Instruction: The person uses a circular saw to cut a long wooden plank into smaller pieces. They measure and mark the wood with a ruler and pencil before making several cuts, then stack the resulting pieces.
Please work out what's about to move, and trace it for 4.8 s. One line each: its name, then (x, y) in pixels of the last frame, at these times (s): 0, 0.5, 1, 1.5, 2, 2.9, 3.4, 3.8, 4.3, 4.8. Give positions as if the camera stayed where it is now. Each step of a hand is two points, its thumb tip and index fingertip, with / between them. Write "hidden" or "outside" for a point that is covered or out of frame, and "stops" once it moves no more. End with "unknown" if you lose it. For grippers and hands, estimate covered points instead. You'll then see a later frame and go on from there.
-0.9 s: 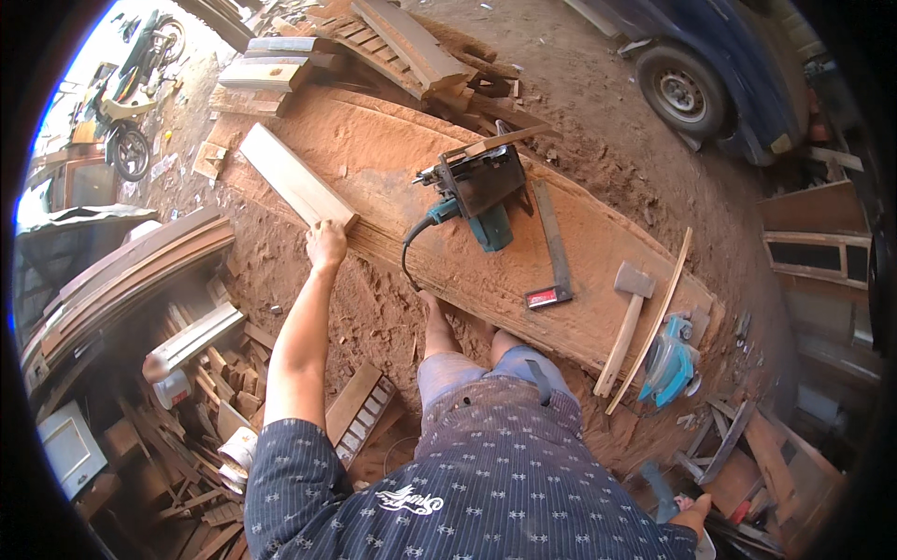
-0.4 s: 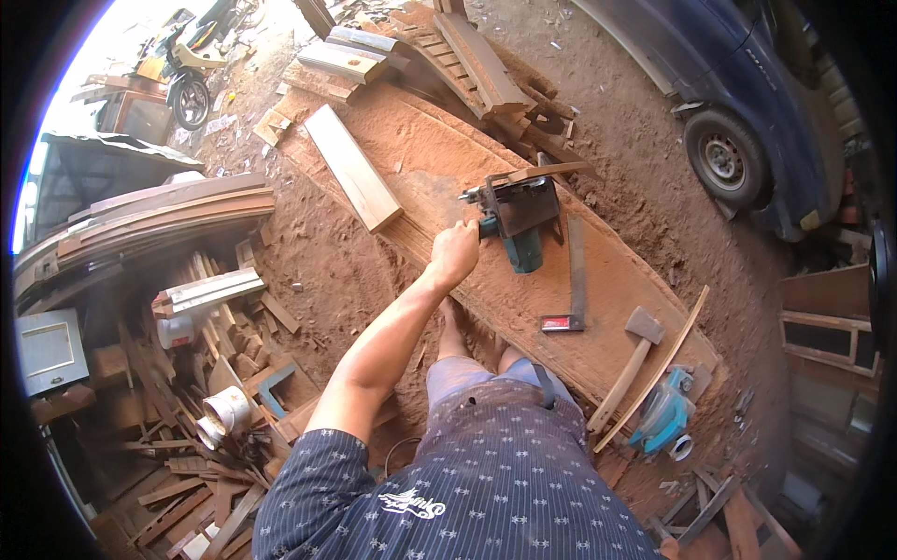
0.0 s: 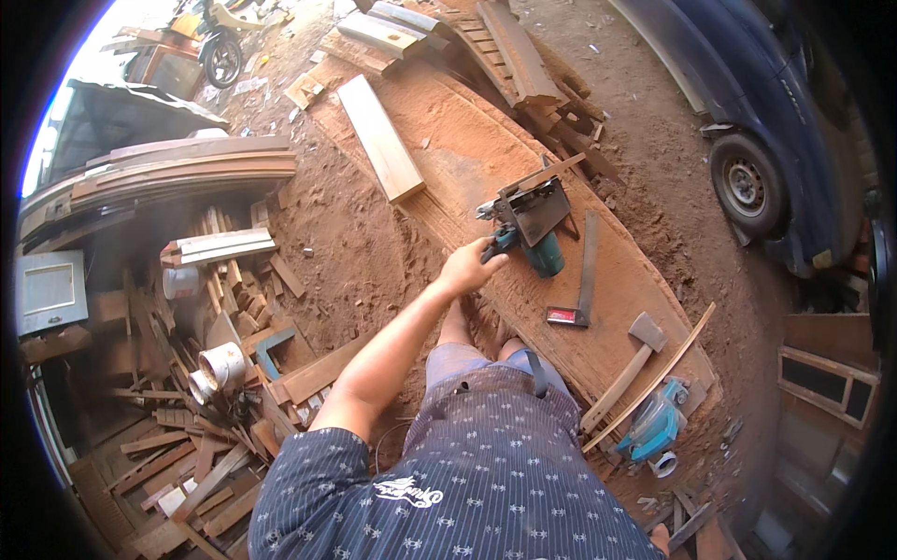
short pale wooden plank: (381, 137) (379, 137) (367, 145) (370, 156) stops
teal circular saw with wooden guide: (530, 221) (531, 232) (531, 232) (528, 220) (541, 215) (585, 239) stops
blue electric hand planer: (655, 423) (655, 423) (655, 423) (654, 420) (656, 416) (660, 452) (564, 448) (429, 319) (458, 182) (491, 193)
left hand: (495, 254)/(489, 243) (407, 182)/(370, 197) (407, 192)/(361, 206) (507, 260)/(493, 241) (535, 258)/(526, 256) (415, 292)/(412, 286) (361, 324)/(362, 322) (320, 316)/(324, 316) (359, 237)/(357, 239) (388, 204)/(394, 221)
right hand: (676, 515)/(667, 528) (687, 491)/(680, 505) (678, 421)/(671, 428) (662, 420)/(660, 424) (657, 414)/(652, 419) (672, 447)/(665, 450) (594, 453)/(595, 447) (435, 294)/(453, 302) (452, 178)/(464, 183) (483, 192)/(492, 196)

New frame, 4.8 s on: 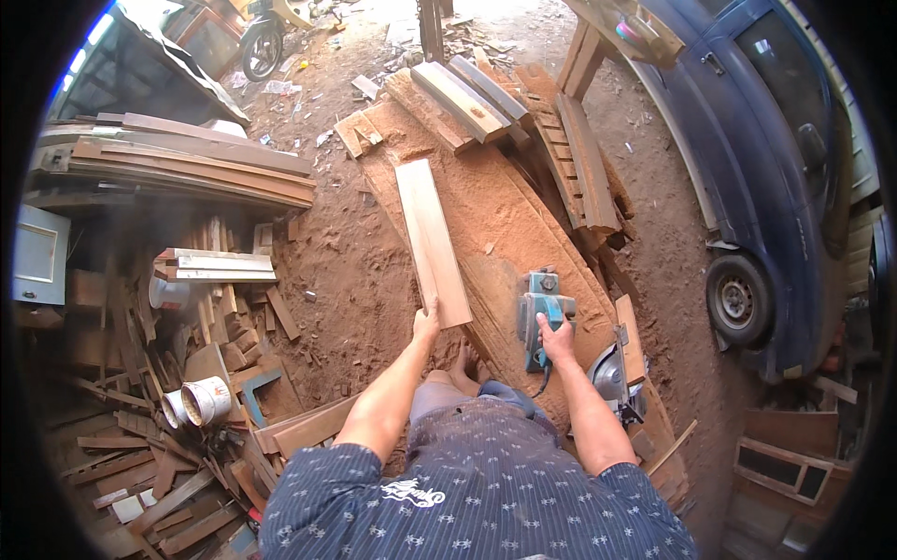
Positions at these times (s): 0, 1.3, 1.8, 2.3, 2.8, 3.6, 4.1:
short pale wooden plank: (433, 242) (421, 226) (427, 272) (409, 215) stops
blue electric hand planer: (545, 318) (544, 314) (543, 315) (542, 320) (549, 322) (514, 314) (513, 316)
left hand: (436, 299)/(432, 311) (393, 230)/(413, 234) (441, 317)/(434, 322) (442, 247)/(422, 263) (430, 328)/(429, 325) (379, 384)/(382, 388) (351, 467)/(341, 477)
right hand: (538, 316)/(543, 319) (534, 312)/(541, 311) (539, 312)/(542, 314) (550, 317)/(555, 314) (556, 316)/(560, 313) (520, 306)/(527, 309) (522, 313)/(527, 313)

